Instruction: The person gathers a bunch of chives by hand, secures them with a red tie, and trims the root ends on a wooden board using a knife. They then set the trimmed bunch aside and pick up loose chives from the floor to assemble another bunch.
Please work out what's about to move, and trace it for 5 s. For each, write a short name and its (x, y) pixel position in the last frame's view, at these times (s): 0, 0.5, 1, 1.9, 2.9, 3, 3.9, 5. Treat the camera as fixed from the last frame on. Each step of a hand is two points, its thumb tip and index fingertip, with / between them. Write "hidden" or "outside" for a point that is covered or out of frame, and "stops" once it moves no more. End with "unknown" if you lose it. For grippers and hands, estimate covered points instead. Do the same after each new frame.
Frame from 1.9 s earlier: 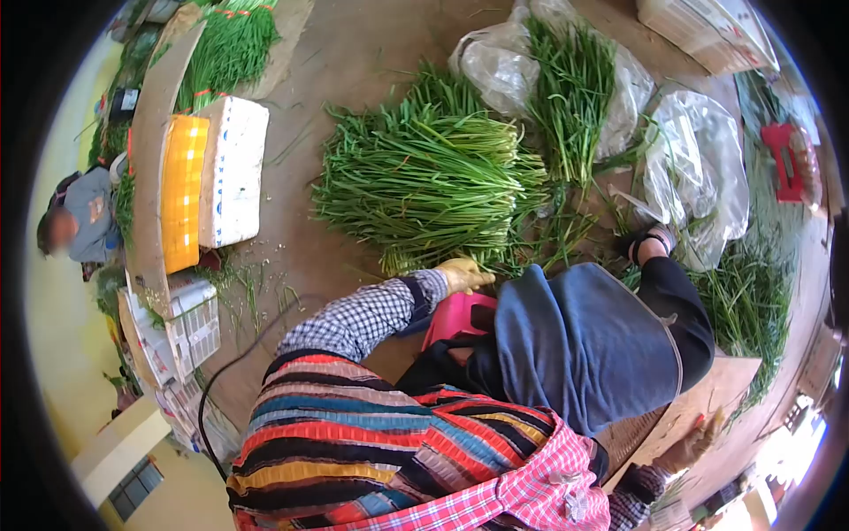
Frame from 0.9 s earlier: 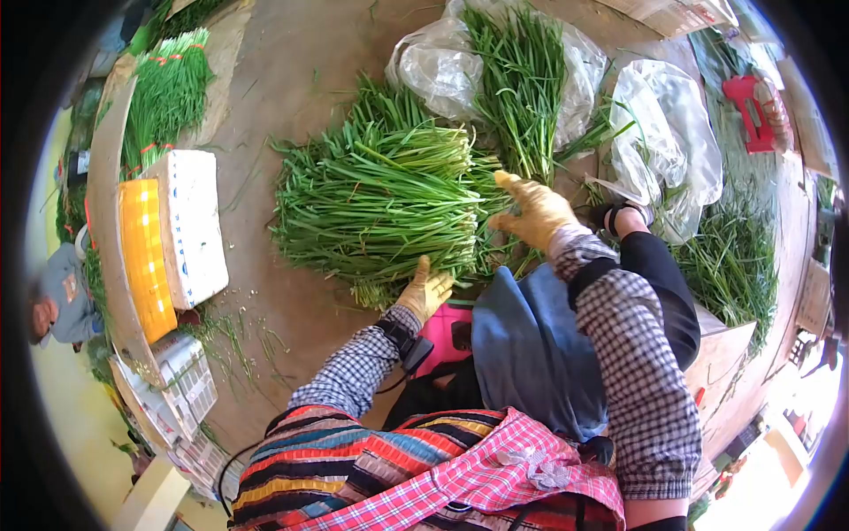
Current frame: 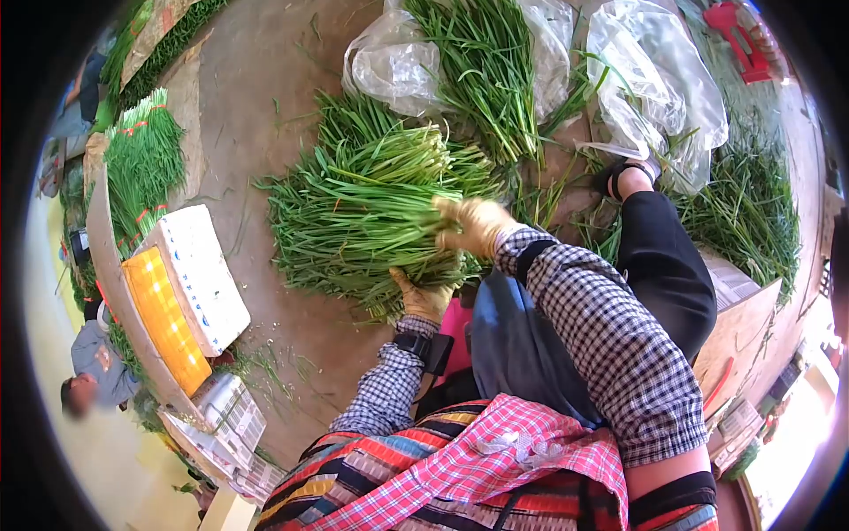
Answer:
large bunch of green chives: (371, 228) (371, 228) (373, 238) (369, 232) (375, 243) (374, 242) (377, 234) (361, 245)
left hand: (388, 270)/(426, 247) (382, 274)/(422, 249) (387, 288)/(423, 269) (379, 264)/(415, 238) (393, 286)/(431, 273) (392, 286)/(430, 275) (399, 266)/(433, 251) (390, 291)/(418, 280)
right hand: (444, 249)/(444, 205) (437, 254)/(443, 215) (445, 277)/(451, 245) (429, 250)/(435, 206) (424, 277)/(449, 262) (433, 274)/(456, 258) (436, 245)/(453, 231) (405, 283)/(427, 255)

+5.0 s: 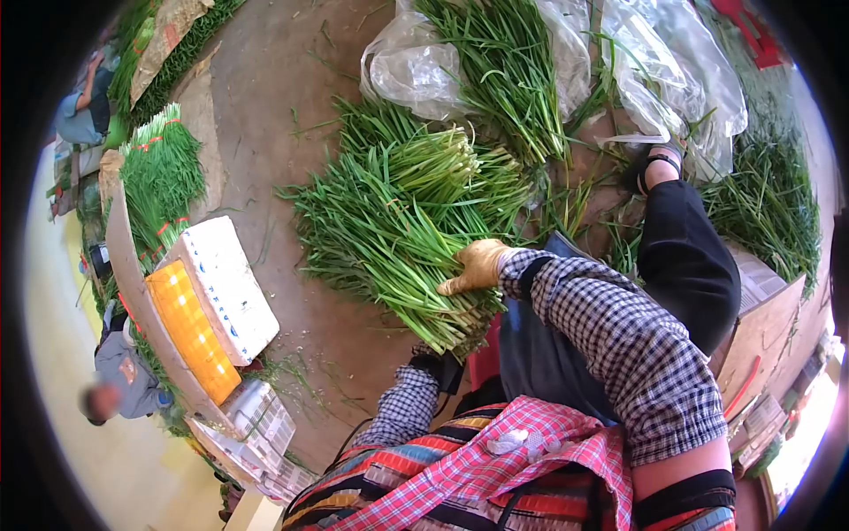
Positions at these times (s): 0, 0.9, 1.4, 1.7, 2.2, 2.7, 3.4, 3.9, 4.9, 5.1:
large bunch of green chives: (391, 252) (373, 275) (328, 281) (605, 378) (799, 388) (767, 384) (767, 412) (763, 420) (761, 379) (754, 362)
red tie strip: (744, 385) (744, 385) (744, 385) (744, 385) (744, 385) (744, 385) (735, 426) (739, 448) stops
knife with wooden handle: hidden hidden (728, 427) (728, 427) (728, 427) (728, 427) (733, 440) (741, 482) stops
left hand: (423, 298)/(449, 285) (410, 310)/(430, 295) (347, 321)/(366, 289) (476, 411)/(527, 347) (777, 400)/(769, 399) (760, 401)/(735, 374) (744, 442)/(759, 396) (768, 408)/(761, 394) (812, 335)/(790, 291) (814, 319)/(788, 272)
right hand: (439, 292)/(460, 261) (406, 348)/(424, 306) (414, 440)/(431, 380) (552, 520)/(621, 450) (736, 446)/(750, 415) (711, 448)/(721, 429) (717, 439)/(715, 441) (750, 446)/(767, 437) (778, 415)/(768, 399) (783, 391)/(768, 379)

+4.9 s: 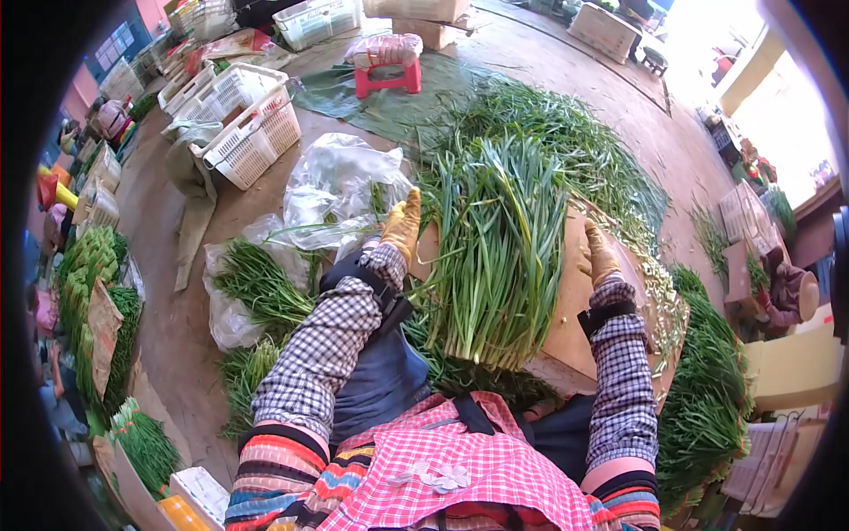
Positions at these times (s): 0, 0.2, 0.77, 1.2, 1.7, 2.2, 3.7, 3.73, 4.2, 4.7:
large bunch of green chives: (497, 250) (498, 252) (493, 250) (496, 259) (507, 227) (592, 167) (568, 191) (569, 207) (599, 236) (532, 209)
left hand: (417, 187)/(410, 203) (440, 172)/(428, 191) (425, 164)/(424, 189) (507, 177)/(473, 173) (531, 177)/(531, 167) (589, 216)/(607, 129) (622, 151)/(632, 120) (622, 145)/(632, 110) (602, 153)/(618, 130) (520, 141)/(539, 115)
right hand: (587, 219)/(589, 229) (584, 205)/(572, 225) (577, 193)/(572, 212) (520, 173)/(500, 187) (513, 195)/(509, 175) (568, 216)/(584, 128) (546, 201)/(553, 143) (568, 202)/(588, 144) (622, 304)/(625, 281) (608, 341)/(612, 322)

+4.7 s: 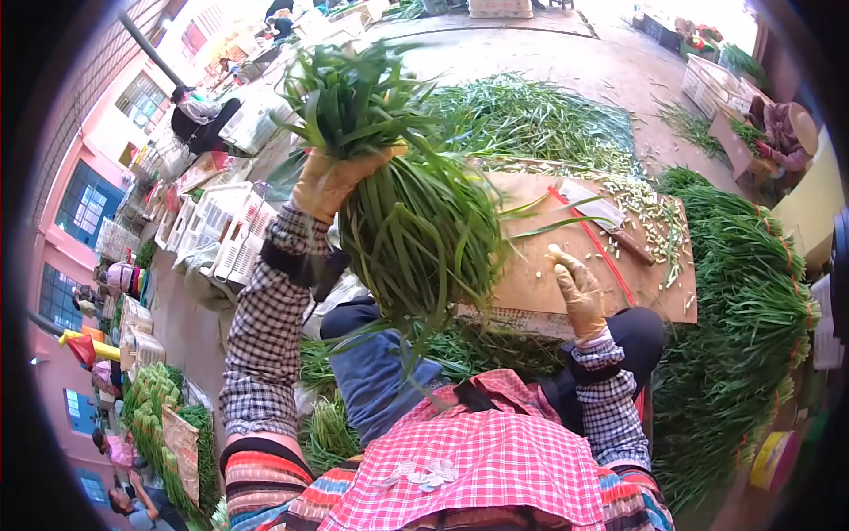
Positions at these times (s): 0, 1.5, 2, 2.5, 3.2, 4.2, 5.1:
large bunch of green chives: (405, 199) (301, 305) (306, 290) (294, 328) (345, 348) (304, 335) (327, 327)
left hand: (363, 159)/(366, 132) (258, 224)/(241, 247) (240, 286)/(240, 222) (171, 296)/(175, 241) (243, 307)/(250, 299) (239, 321)/(244, 317) (245, 330)/(250, 326)
right hand: (557, 271)/(556, 251) (504, 239)/(498, 218) (463, 222)/(456, 195) (370, 298)/(372, 298) (454, 351)/(450, 352) (363, 364)/(303, 322) (502, 370)/(497, 350)

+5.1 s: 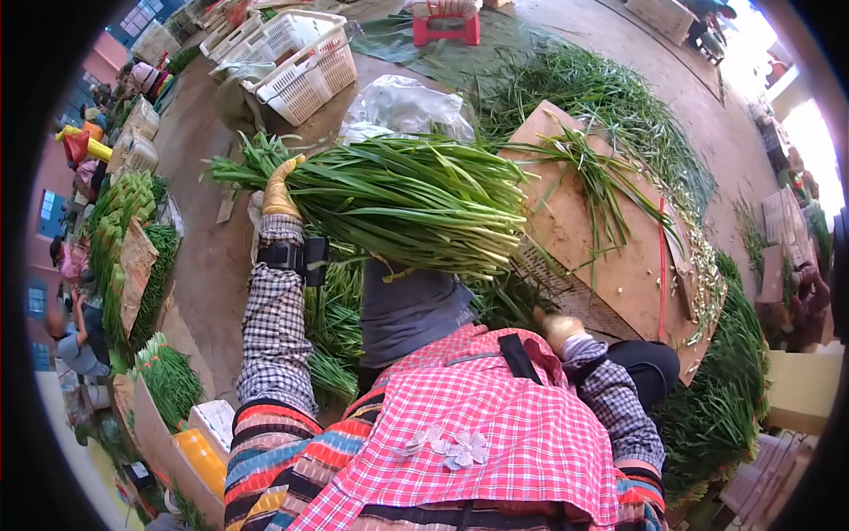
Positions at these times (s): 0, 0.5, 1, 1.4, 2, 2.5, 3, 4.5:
large bunch of green chives: (391, 199) (387, 203) (379, 202) (386, 209) (372, 219) (377, 220) (371, 225) (342, 248)
left hand: (290, 160)/(298, 158) (284, 167)/(292, 162) (286, 163)/(296, 156) (276, 174)/(287, 167) (256, 190)/(267, 168) (251, 203)/(265, 186) (247, 215)/(253, 159) (245, 291)/(256, 271)
right hand: (541, 332)/(542, 310) (543, 274)/(544, 269) (467, 230)/(473, 221) (540, 311)/(549, 299) (529, 304)/(537, 301) (521, 299)/(527, 296) (493, 209)/(510, 180) (504, 259)/(505, 249)

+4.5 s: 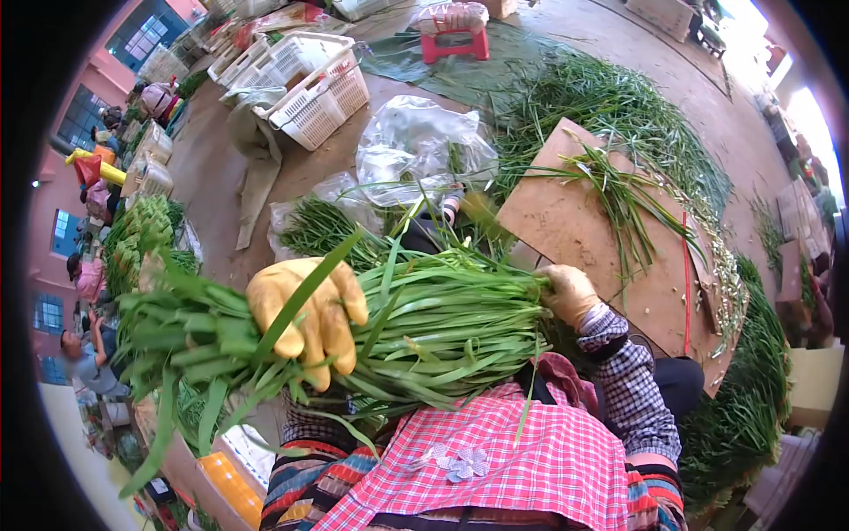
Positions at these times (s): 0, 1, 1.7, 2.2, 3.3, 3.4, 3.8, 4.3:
large bunch of green chives: (385, 325) (404, 278) (424, 264) (423, 258) (420, 263) (416, 262) (414, 256) (415, 247)
left hand: (283, 368)/(298, 363) (266, 221)/(274, 185) (313, 214)/(324, 208) (313, 220)/(324, 214) (307, 227)/(317, 221) (305, 230)/(315, 224) (304, 237)/(313, 231) (303, 245)/(312, 236)
right hand: (535, 291)/(534, 280) (502, 241)/(473, 271) (545, 328)/(535, 326) (604, 323)/(592, 322) (574, 213)/(571, 170) (545, 253)/(547, 206) (605, 297)/(598, 299) (577, 303)/(578, 279)

